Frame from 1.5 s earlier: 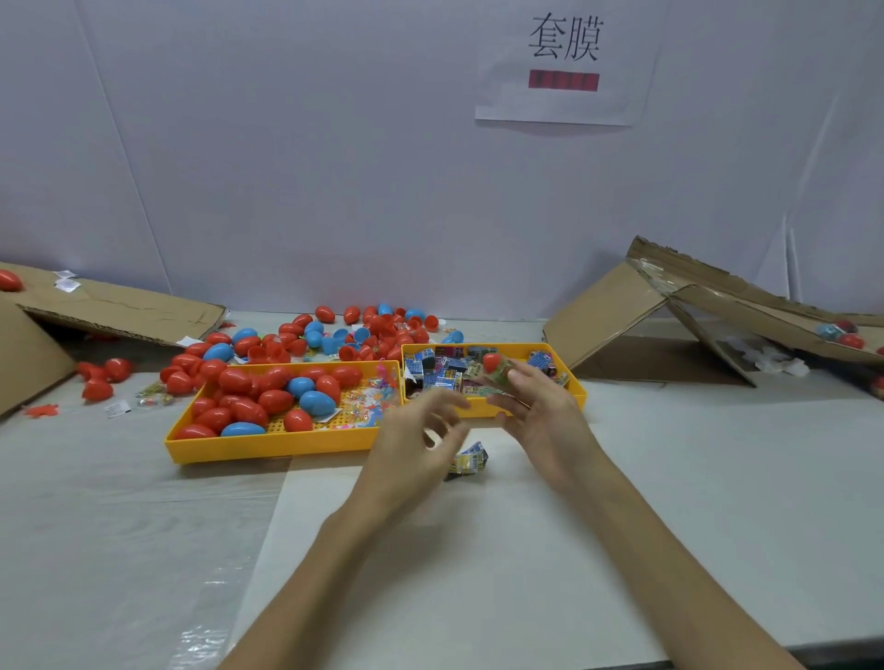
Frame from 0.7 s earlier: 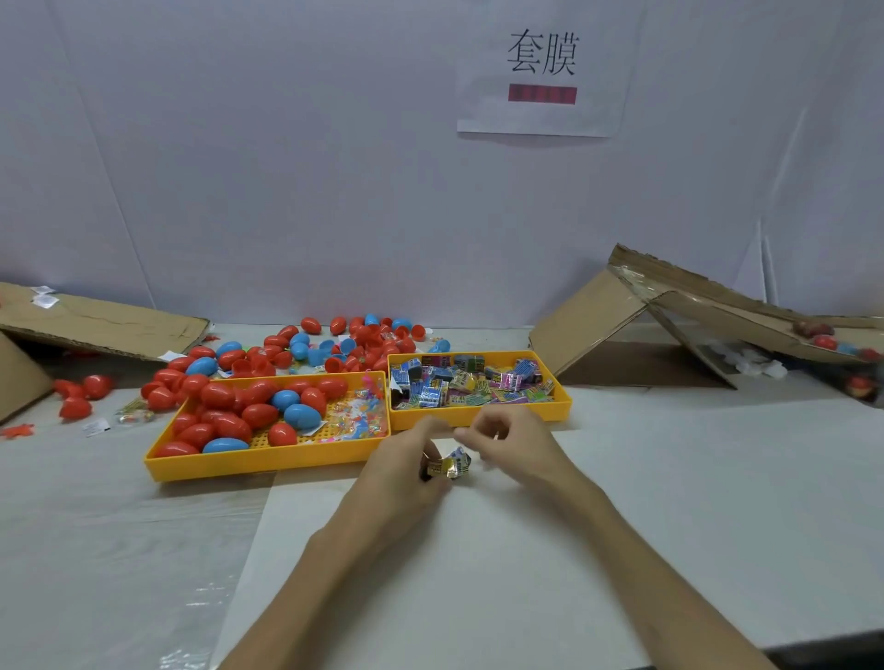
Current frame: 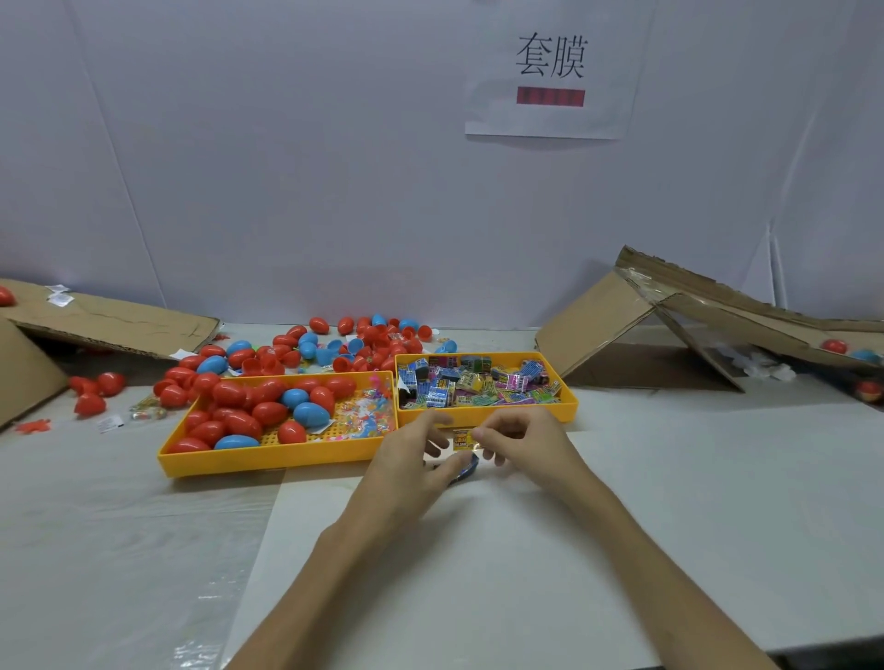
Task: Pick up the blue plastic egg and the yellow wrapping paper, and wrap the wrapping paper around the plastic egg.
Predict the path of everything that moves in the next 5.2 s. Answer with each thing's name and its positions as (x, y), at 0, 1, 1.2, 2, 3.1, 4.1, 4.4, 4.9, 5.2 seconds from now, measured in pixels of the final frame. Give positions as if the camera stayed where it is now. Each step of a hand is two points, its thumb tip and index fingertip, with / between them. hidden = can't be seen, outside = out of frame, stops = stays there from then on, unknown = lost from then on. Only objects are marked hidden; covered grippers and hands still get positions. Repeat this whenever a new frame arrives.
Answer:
yellow wrapper: (466, 439) (464, 428) (465, 435) (462, 442) (465, 428) (467, 452) (466, 455) (485, 428) (487, 427)
blue plastic egg: (311, 414) (311, 414) (311, 414) (311, 414) (311, 414) (311, 414) (311, 414) (323, 417) (341, 381)
left hand: (470, 448)/(458, 417) (448, 437)/(450, 429) (452, 439)/(454, 430) (452, 444)/(460, 429) (458, 435)/(463, 427) (455, 442)/(464, 405) (451, 438)/(458, 413) (310, 416)/(308, 394) (335, 378)/(336, 360)
right hand: (472, 430)/(477, 443) (476, 420)/(469, 403) (469, 427)/(467, 410) (468, 433)/(457, 405) (473, 430)/(462, 396) (460, 432)/(450, 404) (454, 437)/(444, 406) (483, 412)/(475, 394) (485, 411)/(478, 396)

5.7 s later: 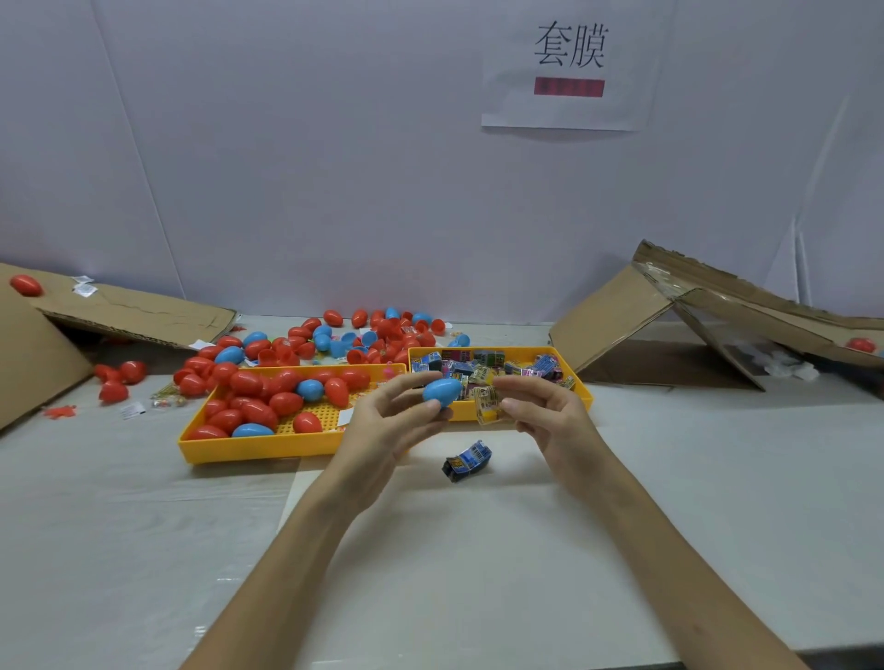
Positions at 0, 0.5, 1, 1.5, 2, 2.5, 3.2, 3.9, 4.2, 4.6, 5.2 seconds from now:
yellow wrapper: (486, 405) (490, 398) (482, 400) (481, 408) (482, 423) (482, 423) (486, 422) (479, 421) (468, 398) (468, 390) (460, 384)
blue plastic egg: (442, 392) (464, 405) (461, 411) (464, 418) (471, 427) (471, 429) (472, 424) (471, 429) (460, 407) stops
left hand: (438, 399)/(440, 373) (455, 397)/(463, 389) (455, 401)/(463, 389) (461, 409)/(471, 402) (470, 415)/(474, 410) (471, 416)/(475, 413) (469, 410)/(468, 408) (476, 414)/(476, 411) (453, 392)/(456, 392) (458, 395)/(457, 389) (454, 394)/(454, 407)
right hand: (495, 402)/(491, 377) (506, 399)/(494, 370) (499, 401)/(484, 382) (492, 400)/(491, 386) (485, 406)/(482, 401) (479, 417)/(478, 411) (481, 411)/(480, 405) (477, 414)/(476, 401) (481, 399)/(497, 387) (450, 424)/(476, 401) (469, 418)/(478, 402)

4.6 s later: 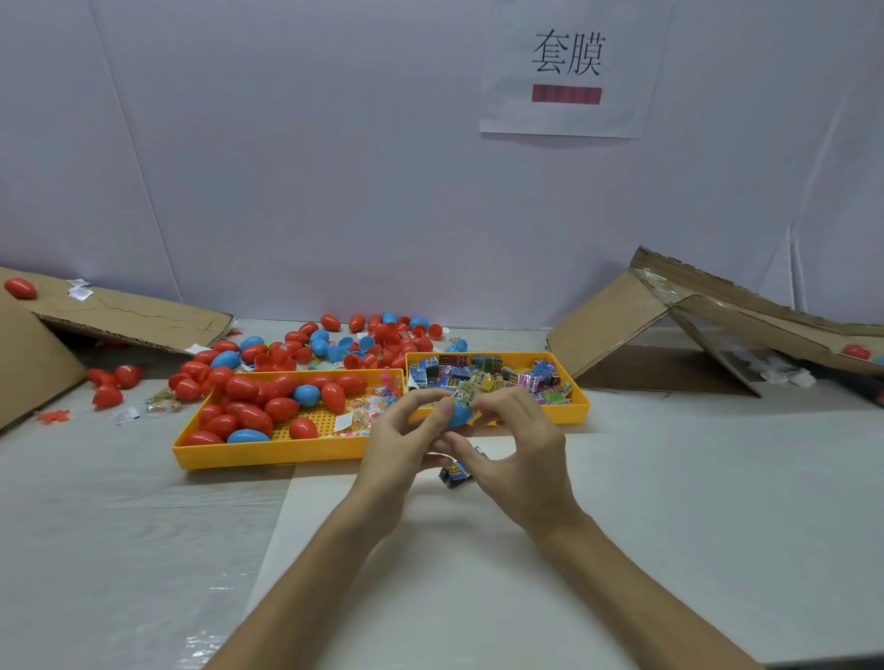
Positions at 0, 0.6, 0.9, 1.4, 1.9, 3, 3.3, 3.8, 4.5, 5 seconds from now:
left hand: (455, 402)/(454, 395) (451, 400)/(451, 413) (451, 399)/(455, 410) (449, 399)/(473, 409) (454, 394)/(476, 402) (441, 398)/(490, 404) (440, 398)/(488, 401) (449, 387)/(491, 406) (451, 390)/(462, 394) (449, 396)/(455, 388)
right hand: (447, 431)/(473, 407) (466, 424)/(475, 408) (466, 415)/(477, 395) (471, 414)/(468, 394) (469, 419)/(473, 392) (464, 420)/(470, 391) (471, 418)/(471, 392) stops

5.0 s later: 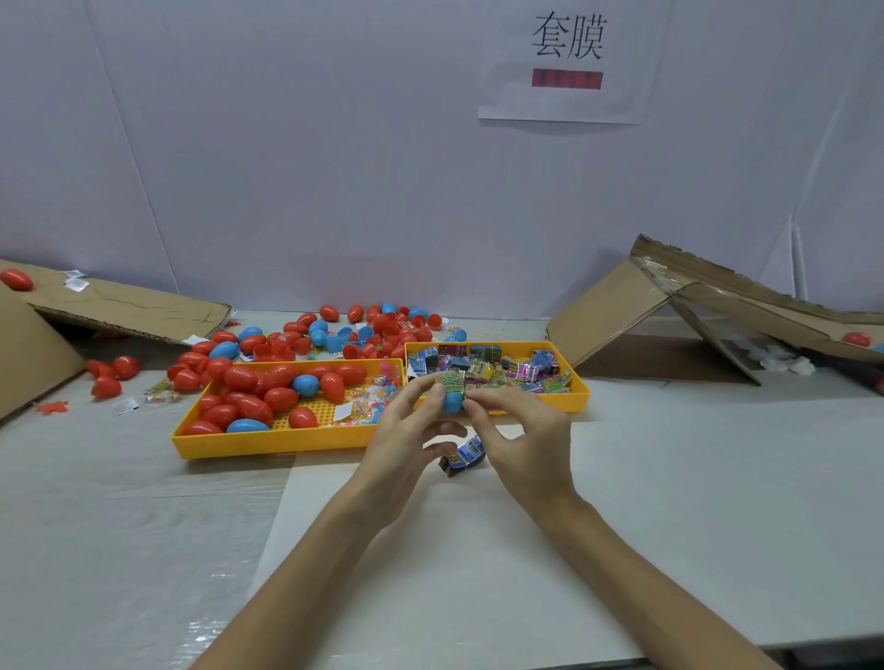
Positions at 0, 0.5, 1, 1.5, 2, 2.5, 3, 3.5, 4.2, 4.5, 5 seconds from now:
yellow wrapper: (452, 383) (462, 394) (467, 396) (468, 397) (454, 387) (461, 385) (461, 383) (473, 401) (469, 401) (492, 383) (523, 370)
blue plastic egg: (452, 398) (462, 408) (467, 407) (468, 408) (454, 398) (457, 394) (457, 393) (467, 405) (463, 401) (486, 383) (522, 363)
left hand: (449, 384)/(454, 377) (461, 391)/(462, 387) (474, 411)/(472, 377) (475, 412)/(472, 380) (451, 397)/(460, 369) (458, 392)/(467, 364) (458, 393)/(466, 356) (459, 406)/(473, 392) (448, 396)/(474, 393) (465, 413)/(460, 381) (461, 461)/(475, 423)
right hand: (469, 403)/(469, 388) (480, 408)/(482, 410) (481, 405)/(486, 414) (480, 412)/(487, 419) (490, 383)/(488, 372) (465, 404)/(474, 381) (469, 402)/(475, 382) (484, 394)/(480, 388) (476, 389)/(470, 375) (498, 380)/(498, 373) (529, 370)/(527, 365)

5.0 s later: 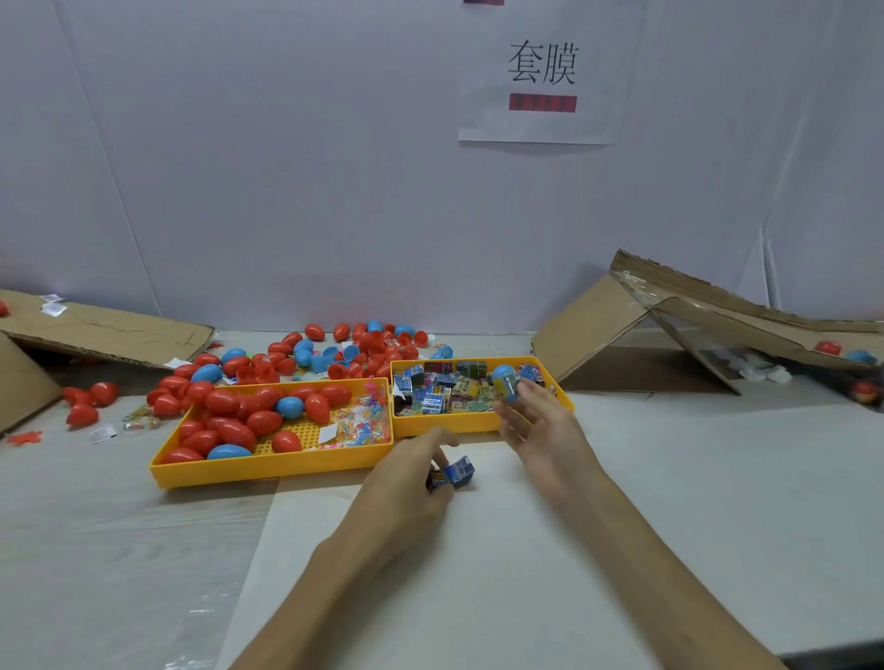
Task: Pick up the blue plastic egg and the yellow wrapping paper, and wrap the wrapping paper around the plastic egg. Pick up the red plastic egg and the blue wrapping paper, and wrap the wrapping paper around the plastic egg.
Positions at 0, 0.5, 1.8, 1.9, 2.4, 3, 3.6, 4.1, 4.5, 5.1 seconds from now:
yellow wrapper: (507, 387) (581, 281) hidden hidden hidden hidden hidden hidden hidden hidden
blue plastic egg: (506, 380) (581, 280) hidden hidden hidden hidden hidden hidden hidden hidden
blue wrapper: (456, 471) (456, 470) (460, 472) (473, 454) (463, 463) (450, 444) stops
left hand: (448, 481)/(461, 441) (450, 480)/(455, 440) (454, 485)/(458, 448) (454, 485)/(458, 448) (461, 451)/(468, 448) (448, 441)/(446, 446) (440, 435)/(442, 445) (433, 443)/(432, 448) (443, 446)/(441, 448) (440, 432)/(438, 430)
right hand: (513, 386)/(511, 381) (586, 290)/(566, 289) (459, 454)/(470, 467) (474, 440)/(483, 453) (461, 446)/(469, 451) (448, 436)/(455, 437) (460, 436)/(454, 436) (455, 447)/(455, 445) (458, 438)/(454, 439) (463, 437)/(442, 424)

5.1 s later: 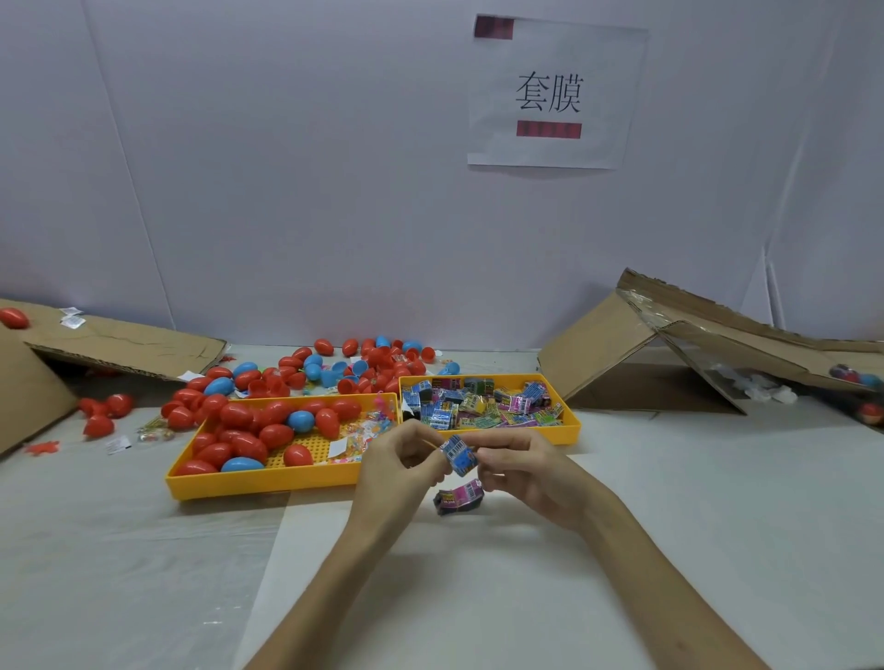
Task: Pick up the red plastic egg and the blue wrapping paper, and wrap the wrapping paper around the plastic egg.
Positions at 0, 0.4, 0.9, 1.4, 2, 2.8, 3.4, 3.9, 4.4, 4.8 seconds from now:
blue wrapper: (459, 455) (465, 428) (470, 413) (473, 410) (465, 419) (465, 437) (460, 434) (465, 451) stops
red plastic egg: (297, 456) (331, 444) (374, 430) (418, 415) (436, 425) (442, 445) (438, 443) (442, 453) stops
left hand: (449, 448)/(448, 446) (322, 431)/(328, 406) (386, 392)/(388, 399) (414, 417)/(419, 395) (443, 429)/(439, 400) (461, 451)/(454, 426) (455, 446)/(448, 422) (463, 462)/(456, 426) (465, 466)/(458, 433) (465, 471)/(458, 436)
right hand: (472, 453)/(451, 440) (486, 440)/(467, 427) (494, 424)/(474, 405) (499, 421)/(476, 400) (489, 426)/(466, 409) (475, 431)/(462, 425) (477, 431)/(475, 422) (465, 439)/(461, 432) (464, 440)/(462, 434) (462, 445)/(458, 439)

